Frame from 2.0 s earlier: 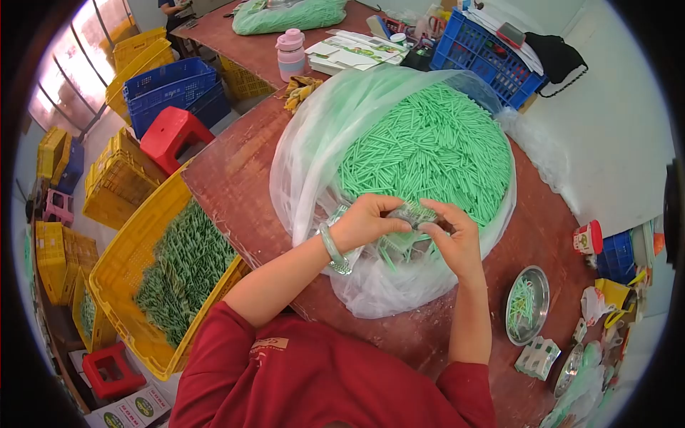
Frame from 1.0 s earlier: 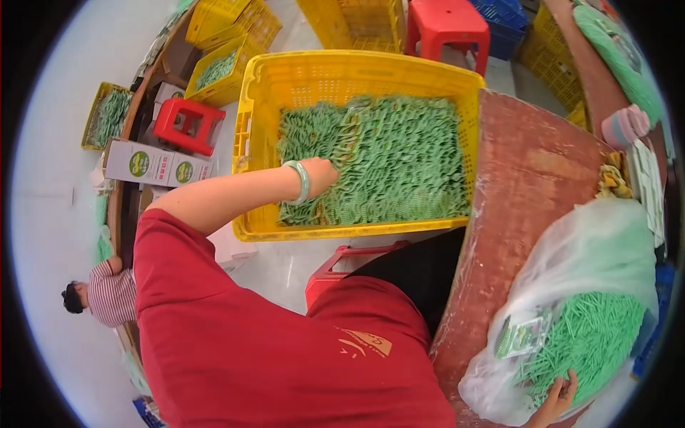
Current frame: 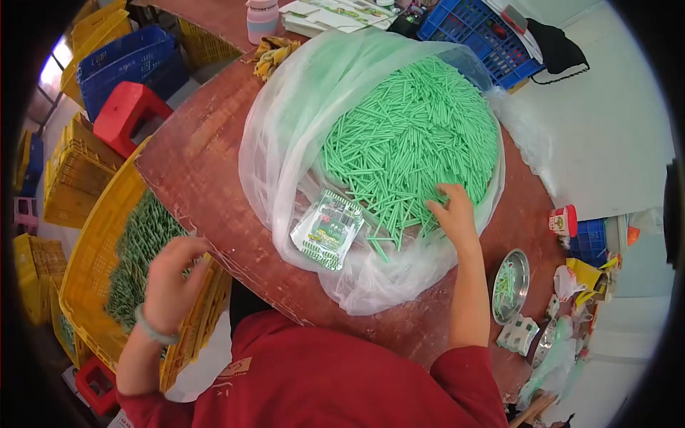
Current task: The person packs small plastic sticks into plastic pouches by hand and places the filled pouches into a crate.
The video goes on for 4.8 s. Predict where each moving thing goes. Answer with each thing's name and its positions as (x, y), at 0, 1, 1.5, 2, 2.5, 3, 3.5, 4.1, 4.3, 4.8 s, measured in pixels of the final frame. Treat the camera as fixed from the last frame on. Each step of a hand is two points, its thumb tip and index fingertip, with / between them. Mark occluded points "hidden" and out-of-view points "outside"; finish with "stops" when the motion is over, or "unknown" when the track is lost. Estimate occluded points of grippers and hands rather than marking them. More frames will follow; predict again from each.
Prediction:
clear pouch with green print: (329, 229) (336, 230) (351, 229) (370, 236) (373, 238) (387, 247) (391, 247) (407, 226) (403, 225) (366, 226)
small bunch of green plastic sticks: hidden hidden (451, 202) (451, 202) (455, 207) (478, 216) (443, 228) hidden hidden hidden
left hand: (203, 263)/(204, 250) (319, 217)/(324, 207) (346, 218)/(360, 213) (374, 228)/(380, 225) (377, 234)/(373, 230) (386, 240)/(382, 236) (392, 235)/(392, 229) (408, 215)/(411, 209) (405, 209)/(410, 205) (370, 233)/(382, 178)
right hand: (435, 206)/(439, 188) (432, 205)/(435, 192) (445, 208)/(442, 199) (442, 206)/(446, 196) (446, 212)/(449, 204) (469, 217)/(474, 210) (428, 239)/(430, 223) (436, 228)/(444, 192) (431, 223)/(439, 190) (387, 231)/(386, 190)

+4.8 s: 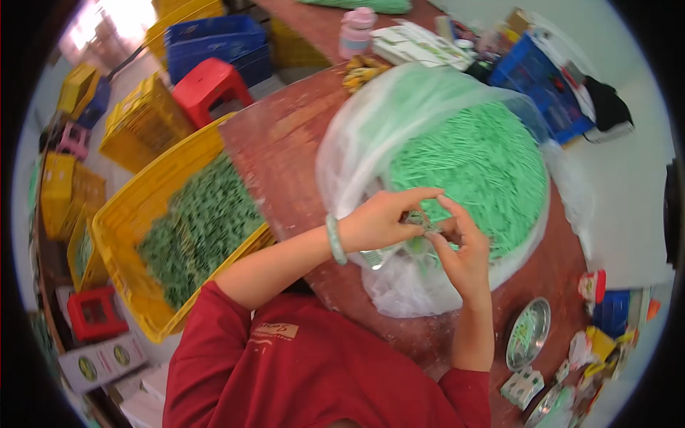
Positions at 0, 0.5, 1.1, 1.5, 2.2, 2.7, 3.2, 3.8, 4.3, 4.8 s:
clear pouch with green print: (417, 230) (180, 249) hidden hidden hidden hidden hidden hidden hidden hidden
clear pouch with green print: (375, 255) (375, 255) (375, 255) (375, 255) (385, 232) (386, 232) (399, 239) (411, 248) (418, 250) (441, 254)
small bunch of green plastic sticks: hidden hidden hidden hidden hidden (477, 227) (494, 234) (501, 221) (495, 223) (484, 225)
left hand: (421, 233)/(440, 190) (174, 259)/(175, 258) (200, 314)/(201, 315) (180, 274)/(181, 272) (387, 225)/(381, 209) (385, 215)/(384, 207) (405, 231)/(398, 227) (416, 236)/(416, 232) (423, 238)/(423, 237) (444, 239)/(448, 238)
right hand: (435, 236)/(442, 200) (465, 224)/(465, 203) (470, 236)/(470, 218) (492, 240)/(496, 229) (470, 234)/(476, 218) (472, 240)/(473, 229) (485, 233)/(487, 230) (491, 217)/(494, 215) (489, 223)/(493, 217) (477, 225)/(482, 218)

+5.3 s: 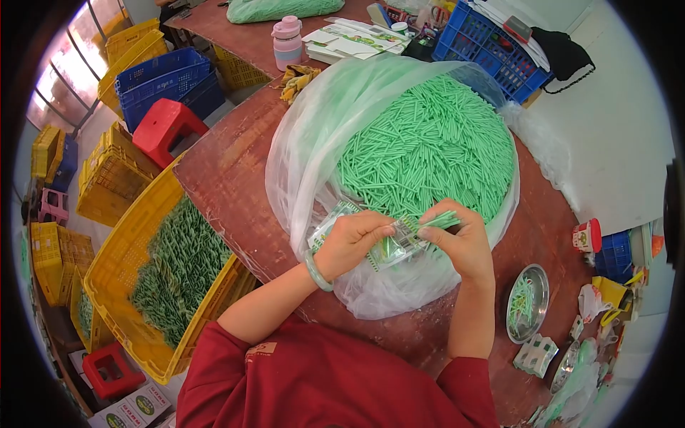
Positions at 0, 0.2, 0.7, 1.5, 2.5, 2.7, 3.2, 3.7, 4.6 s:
clear pouch with green print: (394, 245) (398, 235) (383, 232) (187, 311) hidden hidden hidden hidden hidden
clear pouch with green print: (330, 226) (330, 226) (330, 226) (330, 226) (330, 226) (330, 226) (346, 237) stops
small bunch of green plastic sticks: (435, 223) (415, 220) hidden hidden hidden hidden hidden hidden hidden
left hand: (391, 230)/(396, 226) (392, 226)/(398, 216) (381, 238)/(389, 198) (174, 326)/(173, 313) (194, 272)/(187, 260) (258, 264)/(257, 247) (338, 236)/(329, 219) (337, 232)/(325, 223) (332, 225)/(338, 213)
right hand: (421, 234)/(423, 220) (407, 244)/(413, 200) (397, 235)/(391, 218) (396, 209)/(396, 197) (428, 233)/(438, 215) (432, 229)/(439, 213) (426, 216)/(436, 203) (427, 223)/(427, 212) (435, 222)/(438, 206)

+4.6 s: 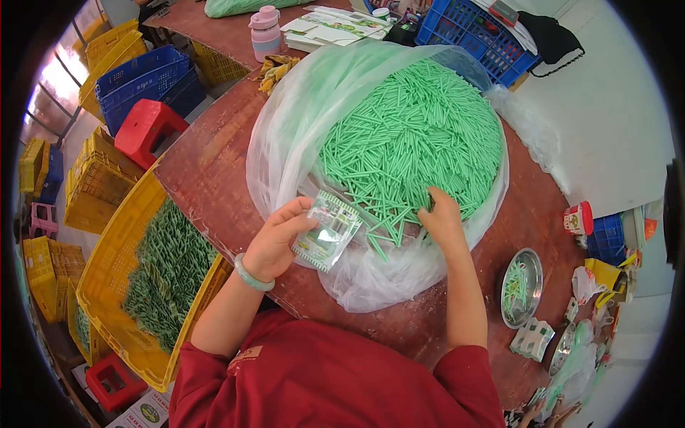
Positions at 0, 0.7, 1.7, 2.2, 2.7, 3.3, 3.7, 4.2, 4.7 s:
clear pouch with green print: (326, 231) (344, 244) (355, 247) (365, 241) (379, 229) (252, 230) (153, 300) (169, 312) hidden
small bunch of green plastic sticks: hidden (441, 201) (454, 205) (423, 209) (392, 216) hidden hidden hidden hidden
left hand: (316, 218)/(321, 205) (341, 234)/(344, 226) (353, 233)/(351, 232) (355, 230)/(357, 228) (367, 220)/(374, 211) (233, 243)/(236, 225) (149, 306)/(149, 305) (164, 324)/(163, 324) (186, 332)/(182, 325)
right hand: (423, 209)/(426, 193) (433, 203)/(436, 198) (447, 204)/(450, 198) (412, 219)/(417, 205) (386, 234)/(392, 189) (359, 233)/(352, 194) (404, 196)/(400, 177) (407, 193)/(409, 179) (422, 200)/(423, 185)

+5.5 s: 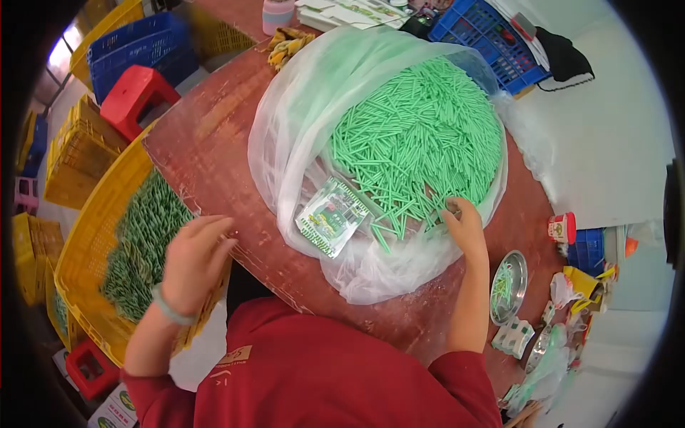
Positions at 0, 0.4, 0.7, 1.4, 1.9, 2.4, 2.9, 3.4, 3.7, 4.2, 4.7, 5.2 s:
clear pouch with green print: (332, 216) (332, 216) (338, 219) (336, 222) (324, 209) (346, 220) (347, 224) (345, 226) (346, 227) (342, 224) (344, 223) (349, 233)
small bunch of green plastic sticks: hidden hidden hidden hidden (434, 206) (447, 199) (438, 195) (439, 204) stops
left hand: (230, 246)/(227, 223) (315, 212)/(309, 200) (337, 210)/(326, 193) (324, 203)/(327, 195) (322, 197)/(332, 193) (345, 210)/(351, 205) (353, 217)/(355, 211) (354, 217)/(353, 220) (354, 217)/(354, 220) (351, 217)/(352, 218) (351, 216)/(351, 218) (360, 223)/(357, 220)
right hand: (444, 214)/(449, 204) (424, 218)/(425, 201) (417, 217)/(429, 199) (415, 219)/(419, 203) (430, 216)/(426, 202) (436, 202)/(439, 195) (431, 206)/(439, 180) (429, 210)/(432, 204) (426, 210)/(430, 204) (423, 211)/(429, 204) (424, 215)/(426, 208) (427, 211)/(431, 204)

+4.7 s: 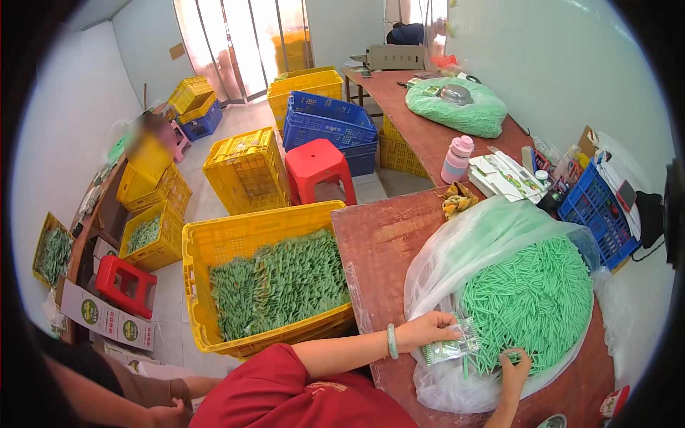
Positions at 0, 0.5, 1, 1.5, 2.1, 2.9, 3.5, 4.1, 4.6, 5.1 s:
clear pouch with green print: (449, 341) (454, 348) (460, 356) (472, 358) (479, 358) (493, 346) (443, 331) (255, 298) (259, 310) hidden
left hand: (459, 336)/(457, 338) (462, 342)/(461, 340) (466, 347)/(463, 346) (473, 349)/(474, 348) (481, 348)/(486, 345) (494, 336)/(503, 328) (433, 337)/(443, 325) (247, 303)/(246, 303) (244, 317)/(246, 316) (305, 296)/(309, 287)
right hand: (503, 360)/(508, 355) (507, 358)/(513, 353) (510, 354)/(516, 349) (518, 354)/(525, 347) (499, 358)/(505, 348) (510, 342)/(515, 330) (451, 337)/(455, 317) (507, 332)/(508, 322) (510, 340)/(511, 329) (524, 359)/(527, 349)

